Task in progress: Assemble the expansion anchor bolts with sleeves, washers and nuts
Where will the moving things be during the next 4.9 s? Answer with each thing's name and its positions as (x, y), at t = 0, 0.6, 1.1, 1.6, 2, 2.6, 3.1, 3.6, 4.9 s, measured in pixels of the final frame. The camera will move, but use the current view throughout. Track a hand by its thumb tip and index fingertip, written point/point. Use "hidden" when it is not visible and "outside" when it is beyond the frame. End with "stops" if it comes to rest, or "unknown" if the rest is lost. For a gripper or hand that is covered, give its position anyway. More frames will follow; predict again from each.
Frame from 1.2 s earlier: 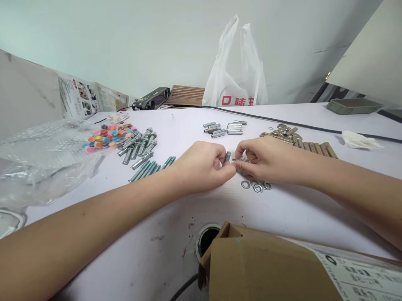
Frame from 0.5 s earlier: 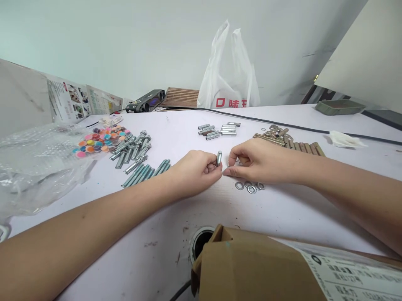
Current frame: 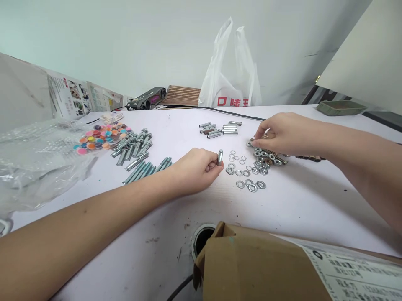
silver expansion sleeve: (230, 133) (230, 133) (230, 133) (226, 129) (227, 149) (227, 140) (223, 146) (219, 158) (221, 158)
flat steel washer: hidden hidden hidden hidden hidden hidden hidden (229, 167) (220, 154)
left hand: (225, 166)/(209, 175) (224, 166)/(210, 175) (225, 166)/(210, 173) (225, 165)/(211, 173) (223, 166)/(212, 173) (224, 165)/(209, 172) (224, 166)/(209, 172) (221, 170)/(212, 173) (225, 165)/(219, 171)
right hand: (252, 146)/(259, 145) (250, 158)/(255, 157) (235, 137)/(236, 136) (234, 132)/(238, 129) (233, 150)/(234, 142) (235, 140)/(231, 135) (231, 149)/(226, 143) (231, 171)/(231, 171) (238, 163)/(239, 167)

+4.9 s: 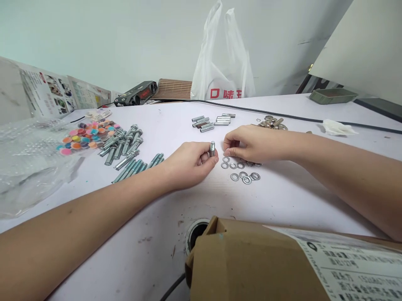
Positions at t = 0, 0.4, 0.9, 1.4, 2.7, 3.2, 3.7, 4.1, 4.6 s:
small spring washer: (225, 152) (225, 144) (212, 140) (211, 145) (212, 149) (212, 147) (210, 147) hidden hidden
steel hex nut: hidden hidden hidden hidden (245, 130) (237, 132) (212, 140) (212, 142) (210, 145)
left hand: (218, 159)/(213, 165) (217, 159)/(212, 165) (217, 158)/(207, 166) (217, 159)/(211, 166) (220, 162)/(216, 157) (220, 159)/(212, 164) (219, 158)/(205, 164) stops
right hand: (232, 156)/(232, 160) (226, 148)/(228, 150) (214, 139)/(213, 142) (215, 143)/(211, 145) (241, 136)/(244, 132) (234, 137)/(238, 137) (219, 145)/(208, 148) (212, 150)/(212, 146) (218, 141)/(212, 136)

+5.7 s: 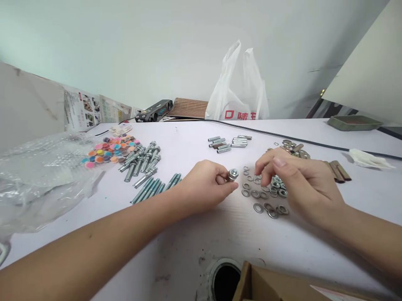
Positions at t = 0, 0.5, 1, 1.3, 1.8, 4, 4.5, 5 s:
silver threaded anchor bolt: (231, 177) (147, 154) hidden hidden hidden hidden hidden hidden
silver threaded anchor bolt: hidden (192, 193) (192, 193) (192, 193) hidden (225, 178) (231, 179) (231, 179)
left hand: (240, 184)/(221, 190) (157, 155)/(139, 160) (168, 148)/(149, 151) (208, 188)/(186, 190) (195, 187)/(184, 185) (232, 184)/(226, 189) (235, 188)/(225, 191) (235, 189)/(225, 192)
right hand: (274, 163)/(270, 188) (256, 174)/(257, 190) (249, 174)/(250, 180) (248, 178)/(246, 174) (253, 172)/(249, 173) (262, 169)/(258, 174) (244, 191)/(248, 183) (246, 182)/(255, 185)

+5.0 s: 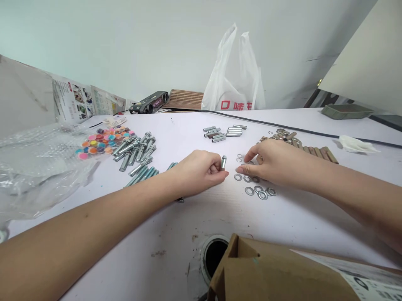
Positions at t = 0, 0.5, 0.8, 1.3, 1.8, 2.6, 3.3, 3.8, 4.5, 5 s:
silver threaded anchor bolt: (223, 164) (224, 164) (224, 164) (223, 165) (227, 164) (223, 169) (237, 162) (242, 171) (243, 169) (243, 166)
flat steel washer: hidden (245, 173) (244, 170) (245, 176) (230, 156) (247, 144) (239, 124) (234, 130) (232, 132) hidden
left hand: (228, 174)/(219, 178) (228, 175)/(218, 179) (228, 175)/(219, 178) (227, 175)/(219, 179) (228, 176)/(218, 179) (227, 183)/(224, 177) (243, 172)/(224, 175) (227, 182)/(225, 181) (221, 141)/(216, 142) (245, 135)/(243, 142)
right hand: (239, 169)/(248, 171) (243, 169)/(252, 177) (244, 169)/(257, 177) (243, 175)/(249, 178) (230, 153)/(237, 165) (244, 141)/(277, 145) (240, 120)/(254, 135) (233, 125)/(245, 142) (234, 129)/(241, 143) (231, 133)/(235, 144)

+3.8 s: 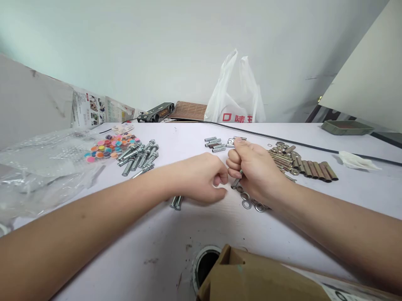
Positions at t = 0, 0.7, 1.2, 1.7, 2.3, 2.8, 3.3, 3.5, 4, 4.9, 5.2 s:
silver expansion sleeve: hidden hidden (236, 151) (242, 163) (237, 176) (233, 179) (232, 181) (232, 182) (231, 179) (229, 182) (228, 182)
flat steel washer: (231, 142) (229, 144) hidden hidden (237, 164) (236, 171) (233, 177) (233, 177) (233, 175) (231, 178) (230, 179)
steel hex nut: hidden hidden hidden hidden hidden hidden (250, 159) (241, 165) (235, 171) (232, 175) (231, 177)
left hand: (223, 192)/(221, 191) (221, 151)/(215, 153) (240, 148)/(239, 154) (242, 166)/(242, 167) (234, 183)/(233, 186) (231, 184)/(227, 185) (231, 188)/(229, 185) (228, 188)/(230, 187) (233, 191)/(224, 188) (230, 190)/(224, 190) (229, 191)/(223, 190)
right hand: (230, 138)/(241, 154) (231, 141)/(238, 155) (228, 145)/(232, 155) (228, 152)/(233, 158) (237, 161)/(243, 175) (234, 165)/(241, 174) (250, 164)/(238, 166) (239, 164)/(236, 171) (232, 182)/(236, 171) (274, 148)/(269, 181) (264, 162)/(266, 195)

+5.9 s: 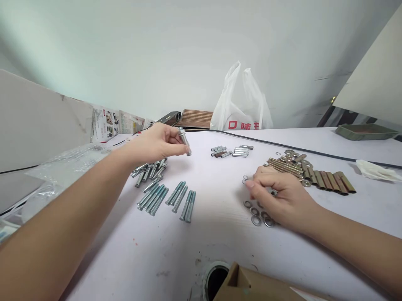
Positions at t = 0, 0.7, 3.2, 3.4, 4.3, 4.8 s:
silver threaded anchor bolt: (185, 142) (224, 191) hidden hidden (142, 169) hidden
silver expansion sleeve: (185, 143) (223, 192) hidden hidden (141, 169) hidden
flat steel washer: (182, 134) (230, 188) hidden hidden (148, 165) hidden
steel hex nut: (182, 131) (232, 187) hidden hidden (150, 164) hidden
left hand: (191, 152)/(187, 152) (219, 204)/(221, 208) unknown
right hand: (248, 185)/(259, 205) (241, 192)/(227, 186) (249, 202)/(245, 195) (250, 195)/(245, 193) (247, 189)/(243, 189) (267, 164)/(267, 169)

